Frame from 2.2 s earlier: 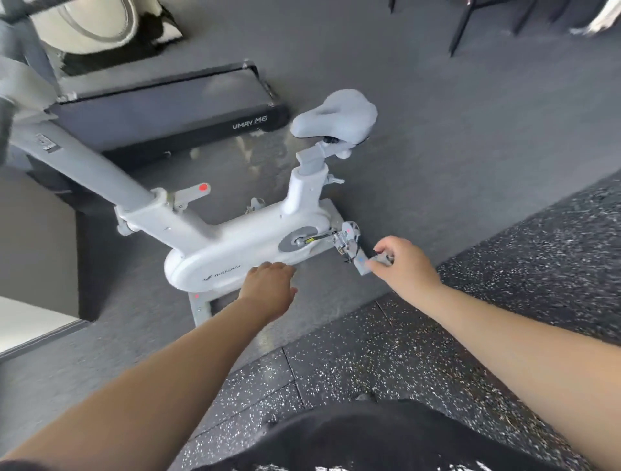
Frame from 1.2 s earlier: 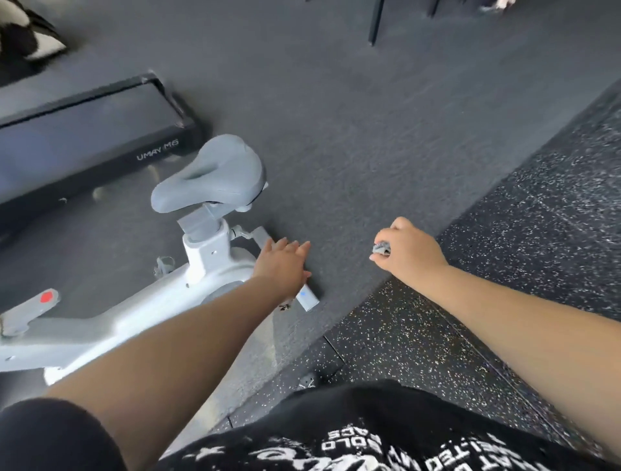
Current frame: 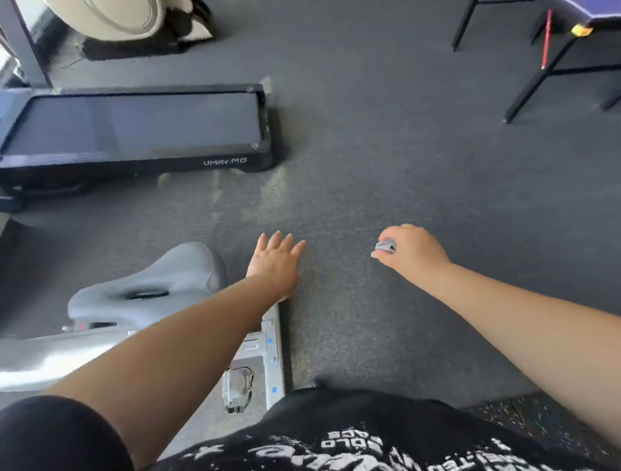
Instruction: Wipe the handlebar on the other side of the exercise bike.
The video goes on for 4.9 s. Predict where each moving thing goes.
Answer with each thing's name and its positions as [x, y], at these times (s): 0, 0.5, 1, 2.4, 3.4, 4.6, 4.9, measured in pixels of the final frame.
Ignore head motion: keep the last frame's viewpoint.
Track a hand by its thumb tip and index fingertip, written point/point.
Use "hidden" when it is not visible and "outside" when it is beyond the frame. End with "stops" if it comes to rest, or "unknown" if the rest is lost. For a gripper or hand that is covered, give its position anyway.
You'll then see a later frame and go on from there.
gray rag: [386, 246] [342, 149] [273, 103] outside outside outside outside
left hand: [300, 267]/[303, 233] [275, 182]/[269, 155] [205, 148]/[183, 124] outside outside outside outside
right hand: [374, 252]/[382, 243] [334, 154]/[337, 149] [268, 108]/[271, 106] outside outside outside outside

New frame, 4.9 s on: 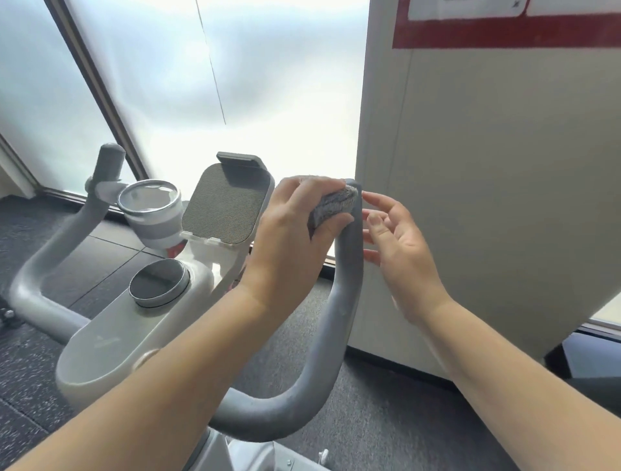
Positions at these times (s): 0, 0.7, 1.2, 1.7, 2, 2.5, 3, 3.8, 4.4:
gray rag: [333, 206] [337, 249] [342, 203] [322, 270] [336, 226] [339, 309] [300, 392] [217, 419] [153, 385]
left hand: [345, 216]/[342, 185] [338, 272]/[347, 232] [355, 219]/[354, 182] [333, 290]/[340, 254] [351, 241]/[352, 209] [349, 330]/[367, 301] [303, 422]/[339, 392] [212, 450]/[244, 431] [153, 411]/[176, 400]
right hand: [369, 212]/[359, 195] [364, 226]/[357, 198] [363, 239]/[361, 204] [370, 265]/[361, 227] [370, 271]/[362, 231] [364, 292]/[362, 249] [345, 314]/[361, 267] [323, 338]/[351, 298] [311, 347]/[348, 303]

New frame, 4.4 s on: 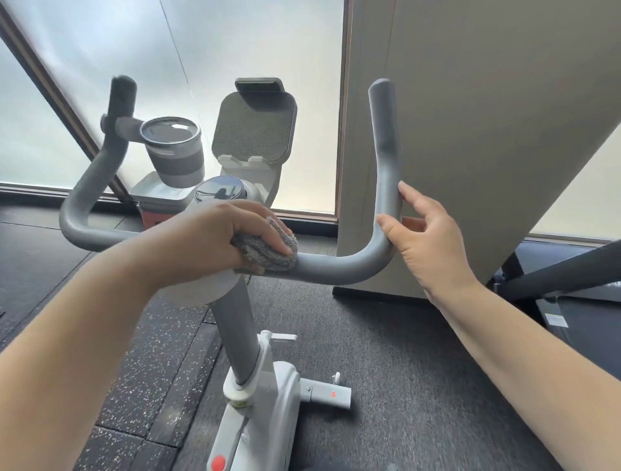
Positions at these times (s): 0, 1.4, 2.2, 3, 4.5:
gray rag: [268, 248] [345, 140] [353, 133] [360, 177] [335, 240]
left hand: [267, 273]/[296, 249] [352, 141]/[347, 122] [352, 133]/[356, 115] [363, 177]/[364, 164] [337, 248]/[362, 239]
right hand: [379, 213]/[399, 179] [399, 165]/[405, 143] [391, 136]/[396, 102] [396, 159]/[400, 126] [386, 202]/[396, 178]

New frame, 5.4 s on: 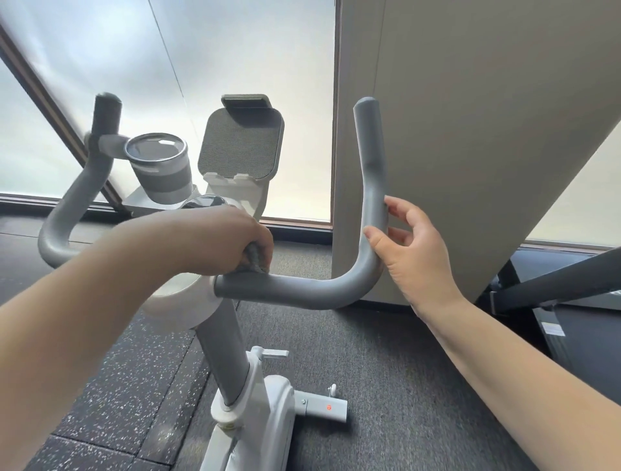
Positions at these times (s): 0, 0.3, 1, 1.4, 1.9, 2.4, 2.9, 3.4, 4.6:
gray rag: [254, 257] [281, 260] [375, 206] [393, 247] [317, 375] [262, 324] [247, 316] [289, 322] [376, 285]
left hand: [238, 253]/[271, 268] [276, 264]/[305, 262] [361, 212]/[348, 208] [363, 245]/[366, 231] [245, 268]/[250, 253] [214, 277]/[218, 265] [214, 264]/[222, 254] [267, 262]/[278, 254] [385, 274]/[364, 232]
right hand: [367, 226]/[382, 196] [369, 228]/[383, 196] [373, 221]/[379, 189] [396, 248]/[398, 214] [316, 380]/[298, 349] [262, 315]/[257, 316] [251, 308]/[231, 299] [298, 318]/[277, 299] [377, 278]/[354, 270]

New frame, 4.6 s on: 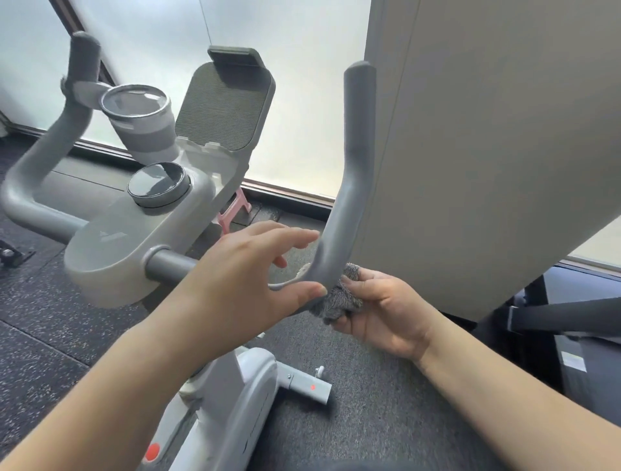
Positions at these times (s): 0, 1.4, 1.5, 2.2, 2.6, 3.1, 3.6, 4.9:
gray rag: [335, 296] [381, 121] [380, 116] [359, 42] [377, 49] [393, 151] [383, 220] outside
left hand: [327, 293]/[323, 234] [368, 249]/[356, 179] [368, 249]/[356, 179] [367, 251]/[353, 177] [366, 251]/[354, 177] [366, 251]/[353, 178] [347, 246]/[347, 196] outside/[383, 407]
right hand: [336, 288]/[315, 274] [381, 87]/[353, 107] [383, 68]/[352, 99] [364, 36]/[346, 29] [366, 68]/[364, 16] [380, 167]/[379, 137] [372, 233]/[368, 203] [454, 438]/[464, 461]

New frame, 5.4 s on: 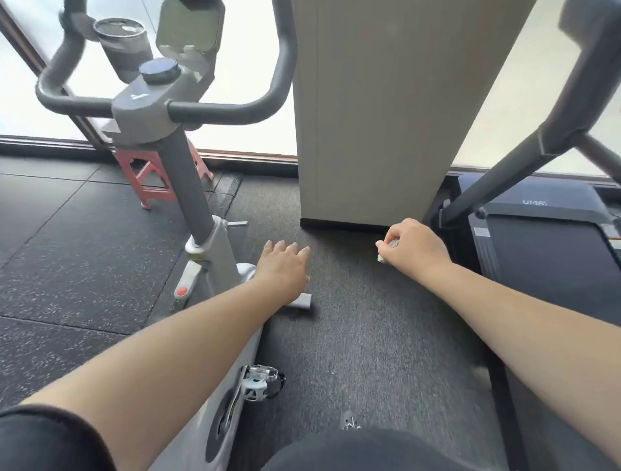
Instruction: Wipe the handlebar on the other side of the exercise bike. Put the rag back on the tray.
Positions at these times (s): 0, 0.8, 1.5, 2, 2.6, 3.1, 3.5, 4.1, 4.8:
gray rag: [387, 251] [425, 447] outside hidden hidden hidden hidden outside outside
left hand: [309, 273]/[306, 244] [306, 451]/[297, 400] outside unknown
right hand: [379, 241]/[387, 251] [428, 423]/[433, 426] outside unknown

